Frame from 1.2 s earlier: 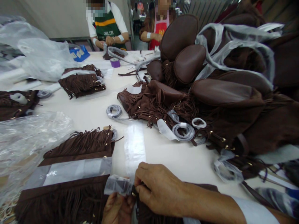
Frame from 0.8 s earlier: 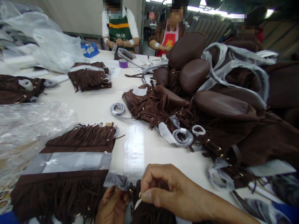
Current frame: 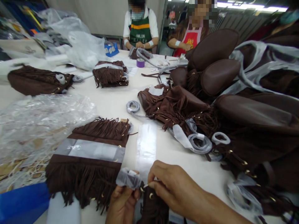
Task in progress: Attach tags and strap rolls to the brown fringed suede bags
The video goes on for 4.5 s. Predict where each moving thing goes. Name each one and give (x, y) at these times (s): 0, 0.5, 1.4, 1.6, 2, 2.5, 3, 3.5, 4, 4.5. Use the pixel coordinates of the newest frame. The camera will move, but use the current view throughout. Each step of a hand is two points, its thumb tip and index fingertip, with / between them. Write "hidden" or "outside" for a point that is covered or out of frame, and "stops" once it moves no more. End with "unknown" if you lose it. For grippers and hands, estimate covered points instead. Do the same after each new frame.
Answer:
plastic-wrapped strap roll: (129, 178) (129, 177) (129, 177) (131, 177) (142, 169) (127, 172) (130, 173) stops
brown fringed suede bag: (156, 210) (156, 208) (156, 210) (158, 209) (159, 210) (159, 211) (160, 206) stops
left hand: (135, 183)/(132, 178) (134, 184)/(132, 177) (134, 184)/(131, 179) (134, 184)/(132, 179) (132, 190)/(136, 182) (132, 188)/(130, 188) (132, 185)/(133, 177) (131, 184)/(133, 179) (131, 185)/(131, 184) (131, 185)/(130, 186)
right hand: (156, 183)/(151, 185) (153, 184)/(149, 187) (153, 188)/(149, 191) (150, 187)/(146, 189) unknown

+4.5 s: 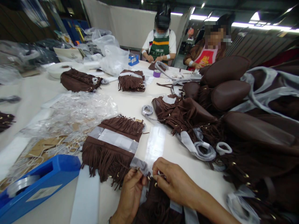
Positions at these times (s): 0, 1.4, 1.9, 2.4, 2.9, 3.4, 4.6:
plastic-wrapped strap roll: (139, 166) (150, 155) (150, 155) (150, 155) (148, 156) (143, 157) (138, 162)
brown fringed suede bag: (160, 207) hidden hidden outside (178, 214) (175, 206) (172, 203)

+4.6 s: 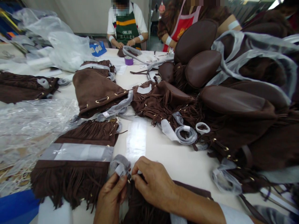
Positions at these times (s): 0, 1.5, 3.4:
plastic-wrapped strap roll: (120, 167) (124, 169) (122, 181)
brown fringed suede bag: (154, 209) (147, 209) (141, 223)
left hand: (127, 173)/(127, 168) (122, 179)/(125, 173) (118, 199)/(124, 190)
right hand: (137, 177)/(134, 176) (135, 176)/(135, 177) (132, 199)/(130, 200)

